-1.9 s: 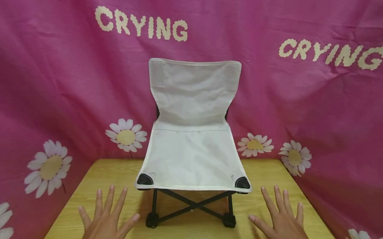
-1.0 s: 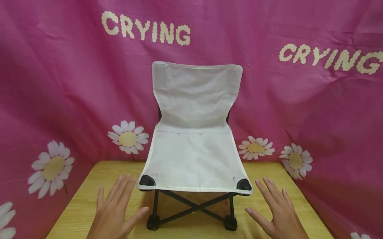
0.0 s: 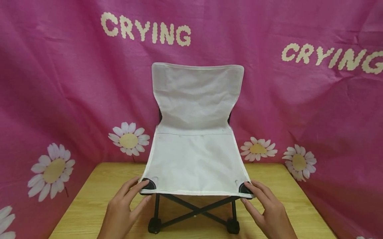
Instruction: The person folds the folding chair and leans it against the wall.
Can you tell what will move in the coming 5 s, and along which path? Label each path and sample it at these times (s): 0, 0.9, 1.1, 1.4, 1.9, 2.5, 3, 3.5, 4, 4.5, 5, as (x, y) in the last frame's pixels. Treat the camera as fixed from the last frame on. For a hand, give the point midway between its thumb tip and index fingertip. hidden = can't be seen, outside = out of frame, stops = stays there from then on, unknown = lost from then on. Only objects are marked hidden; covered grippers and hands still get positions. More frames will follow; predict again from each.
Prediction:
right hand: (244, 189) (245, 187) (246, 187) (247, 187) (248, 188) (249, 188) (249, 188) (249, 189) (250, 191) (251, 193) (252, 196)

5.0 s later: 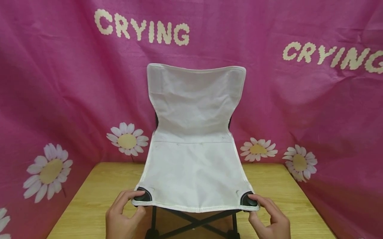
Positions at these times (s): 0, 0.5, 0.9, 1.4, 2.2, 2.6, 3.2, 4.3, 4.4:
white fabric folding chair with black frame: (194, 152) (194, 154) (193, 155) (194, 156) (194, 157) stops
left hand: (148, 195) (146, 198) (145, 201) (144, 203) (145, 204) (146, 203) (147, 205) (149, 203) (149, 202)
right hand: (250, 198) (251, 202) (250, 204) (251, 207) (252, 208) (252, 208) (253, 209) (252, 206) (252, 205)

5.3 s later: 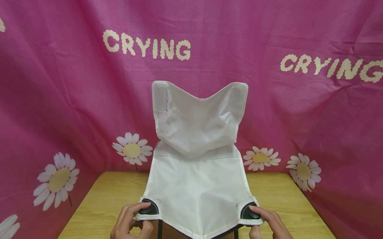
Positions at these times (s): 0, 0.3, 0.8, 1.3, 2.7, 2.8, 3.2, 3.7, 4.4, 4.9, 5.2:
left hand: (153, 207) (153, 207) (153, 205) (151, 204) (152, 203) (152, 203) (153, 202) (155, 200) (156, 200) stops

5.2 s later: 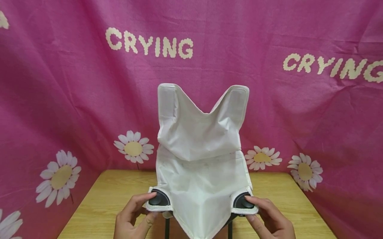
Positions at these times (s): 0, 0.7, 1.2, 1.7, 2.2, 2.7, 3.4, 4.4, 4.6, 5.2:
left hand: (160, 197) (161, 196) (162, 196) (162, 195) (162, 195) (164, 196) (165, 196) (168, 194) stops
right hand: (248, 199) (246, 200) (246, 200) (244, 198) (244, 196) (244, 196) (243, 196) (241, 195) stops

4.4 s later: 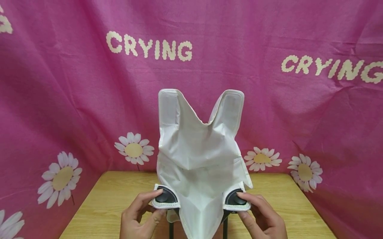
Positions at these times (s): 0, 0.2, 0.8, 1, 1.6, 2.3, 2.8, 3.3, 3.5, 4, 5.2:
left hand: (167, 195) (167, 194) (168, 194) (168, 194) (171, 194) (172, 194) (173, 194) stops

